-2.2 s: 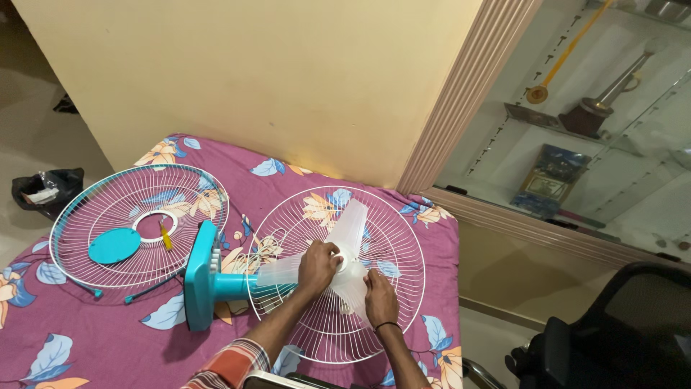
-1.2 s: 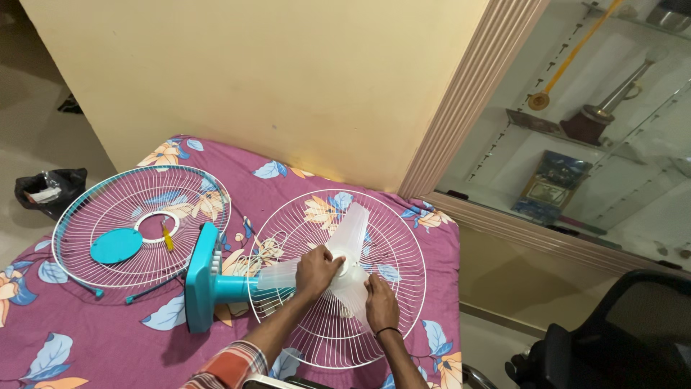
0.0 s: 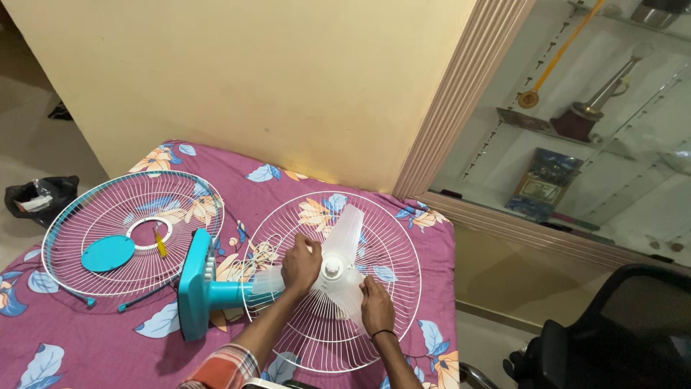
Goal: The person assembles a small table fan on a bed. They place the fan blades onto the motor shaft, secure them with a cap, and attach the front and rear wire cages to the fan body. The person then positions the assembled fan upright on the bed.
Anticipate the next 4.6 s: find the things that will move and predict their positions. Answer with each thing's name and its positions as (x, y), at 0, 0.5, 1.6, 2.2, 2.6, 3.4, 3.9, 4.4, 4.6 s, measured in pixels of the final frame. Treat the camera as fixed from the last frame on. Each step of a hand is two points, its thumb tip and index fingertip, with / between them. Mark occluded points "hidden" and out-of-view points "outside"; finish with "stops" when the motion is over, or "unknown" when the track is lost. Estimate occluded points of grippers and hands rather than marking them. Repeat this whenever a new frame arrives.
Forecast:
left hand: (315, 242)/(309, 246) (342, 267)/(322, 264) (323, 252)/(322, 262) (335, 268)/(342, 264) (324, 266)/(328, 240) (336, 262)/(337, 255) (331, 271)/(341, 257) (336, 262)/(321, 264) (339, 262)/(328, 262)

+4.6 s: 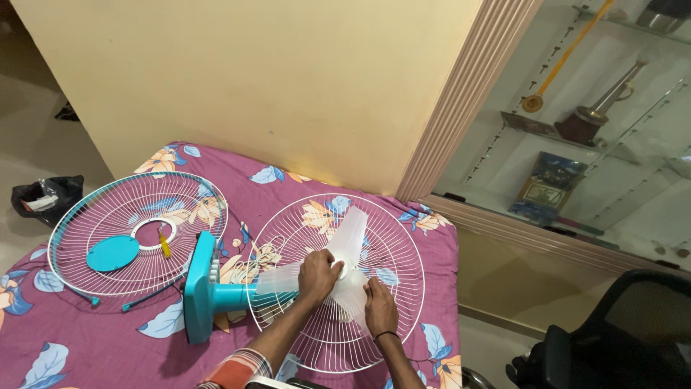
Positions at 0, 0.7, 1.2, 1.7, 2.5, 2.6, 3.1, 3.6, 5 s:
left hand: (342, 265)/(331, 264) (334, 276)/(342, 260) (332, 256)/(336, 280) (344, 267)/(326, 268) (322, 251)/(319, 259) (336, 254)/(333, 275) (341, 274)/(336, 261) (318, 252)/(311, 254) (337, 270)/(330, 260)

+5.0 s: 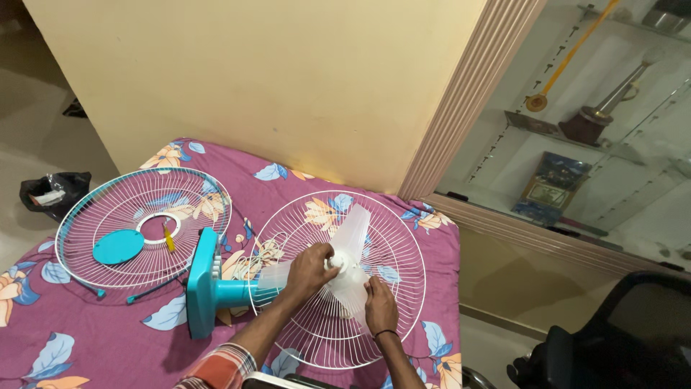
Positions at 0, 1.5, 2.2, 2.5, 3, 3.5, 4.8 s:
white round blade cap: (338, 261) (320, 307) (326, 318) (301, 319) (166, 305) (105, 308) (113, 321)
translucent three-blade fan propeller: (344, 267) (341, 300) stops
left hand: (338, 268)/(331, 258) (318, 317)/(307, 304) (325, 329)/(313, 314) (301, 330)/(293, 310) (148, 306)/(150, 292) (90, 310)/(96, 300) (107, 334)/(112, 315)
right hand: (367, 283)/(371, 288) (366, 336)/(367, 343) (359, 338)/(360, 330) (321, 323)/(317, 318) (190, 303)/(185, 304) (138, 308)/(139, 305) (146, 320)/(148, 315)

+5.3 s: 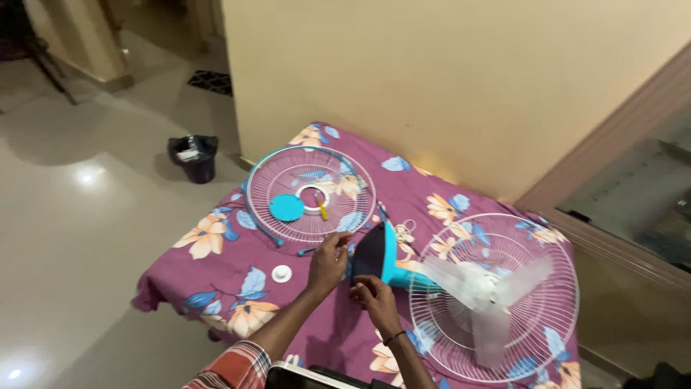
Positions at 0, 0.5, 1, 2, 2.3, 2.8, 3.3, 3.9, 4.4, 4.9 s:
translucent three-blade fan propeller: (488, 290) (488, 290) (488, 290) (493, 306) (488, 304) (487, 304) (488, 303) (490, 303) (492, 306) (495, 310)
left hand: (345, 247)/(349, 235) (435, 272)/(444, 260) (503, 310)/(508, 298) (484, 324)/(496, 291) (490, 318)/(489, 289) (496, 318)/(493, 295) (498, 318)/(490, 294) stops
right hand: (361, 286)/(356, 281) (459, 312)/(451, 308) (537, 349)/(530, 340) (511, 332)/(513, 325) (503, 322)/(504, 320) (498, 317)/(497, 321) (499, 317)/(498, 324) (500, 317)/(499, 322) (503, 322)/(501, 328) (510, 327)/(506, 331)

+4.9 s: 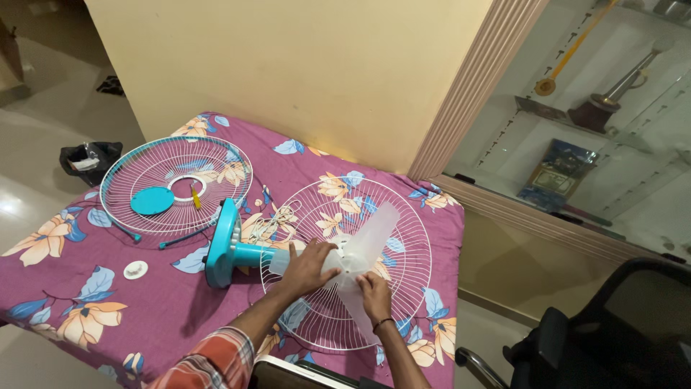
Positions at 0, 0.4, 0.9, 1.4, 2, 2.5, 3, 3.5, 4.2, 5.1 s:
translucent three-blade fan propeller: (348, 264) (346, 261) (315, 238) (191, 210) (136, 216) (182, 195) (182, 189) (173, 190) (163, 197) (163, 197)
left hand: (339, 271)/(335, 246) (312, 261)/(306, 240) (269, 231)/(256, 235) (123, 221)/(110, 212) (61, 240)/(39, 235) (114, 225)/(114, 214) (122, 218)/(123, 202) (129, 217)/(129, 202) (165, 201)/(159, 177) (295, 256)/(295, 236)
right hand: (359, 278)/(359, 282) (363, 272)/(359, 279) (348, 253)/(350, 259) (240, 230)/(244, 236) (178, 235)/(182, 234) (204, 231)/(209, 217) (191, 224)/(196, 212) (185, 228)/(193, 204) (201, 206)/(209, 190) (371, 284)/(371, 275)

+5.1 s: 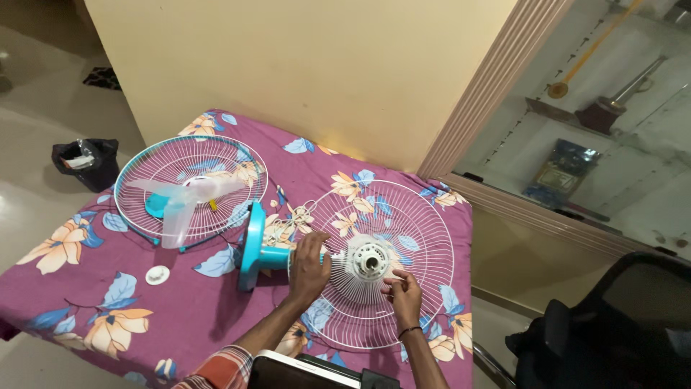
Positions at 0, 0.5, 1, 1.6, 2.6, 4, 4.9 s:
teal fan body with white rear cage: (335, 260) (330, 259) (326, 260) (331, 245) (332, 238) (338, 228) (339, 217)
left hand: (327, 255)/(327, 235) (299, 276)/(279, 257) (291, 278)/(288, 271) (291, 238)/(289, 231) (287, 259)/(294, 247) (309, 247)/(314, 233) (306, 232)/(319, 212)
right hand: (395, 281)/(394, 273) (430, 295)/(459, 291) (432, 300)/(432, 300) (436, 274)/(432, 277) (425, 276)/(421, 278) (381, 255)/(376, 252) (374, 226)/(380, 207)

